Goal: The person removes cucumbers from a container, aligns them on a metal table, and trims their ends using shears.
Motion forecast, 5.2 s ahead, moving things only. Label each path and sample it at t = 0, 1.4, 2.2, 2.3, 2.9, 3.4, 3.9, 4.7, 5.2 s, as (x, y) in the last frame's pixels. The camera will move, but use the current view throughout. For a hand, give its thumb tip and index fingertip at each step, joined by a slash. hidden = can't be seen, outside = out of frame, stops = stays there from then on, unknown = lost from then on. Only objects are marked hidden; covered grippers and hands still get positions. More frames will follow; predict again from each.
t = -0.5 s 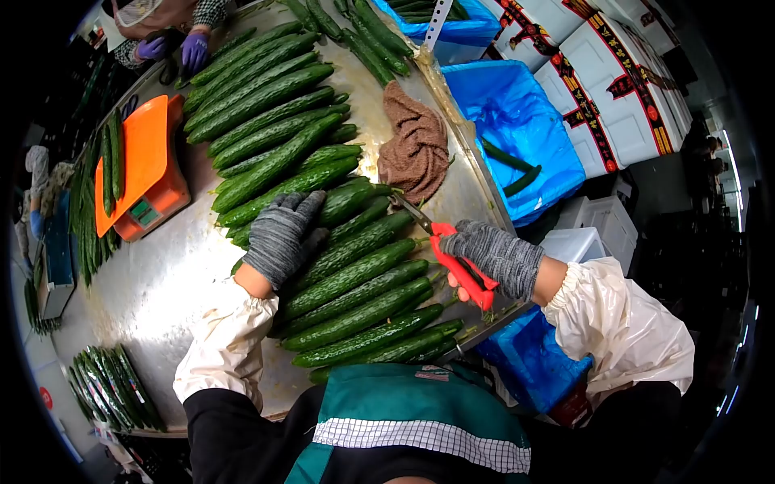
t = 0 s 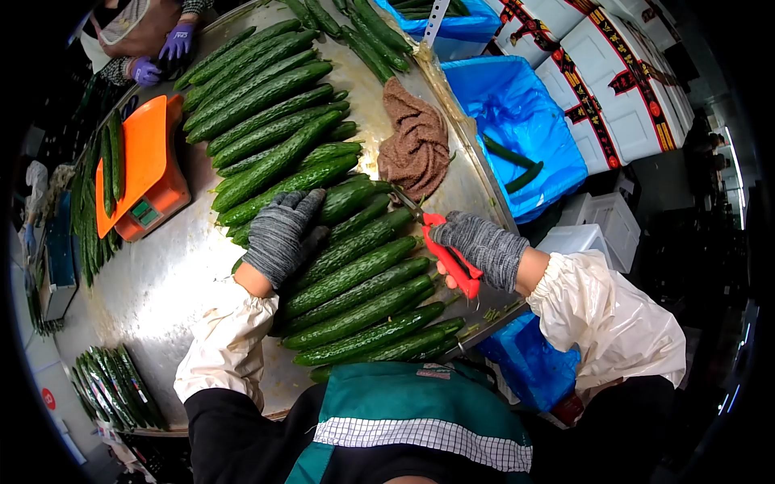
red-handled shears: (436, 232) (475, 257) (477, 295) (476, 295) (496, 323) (483, 316) (474, 315) (470, 319) (488, 341)
right hand: (433, 235)/(433, 241) (478, 272)/(481, 275) (479, 309)/(477, 311) (477, 308)/(476, 312) (504, 338)/(499, 337) (488, 329)/(485, 331) (476, 336)/(486, 337) (470, 338)/(482, 336) (490, 363)/(497, 359)

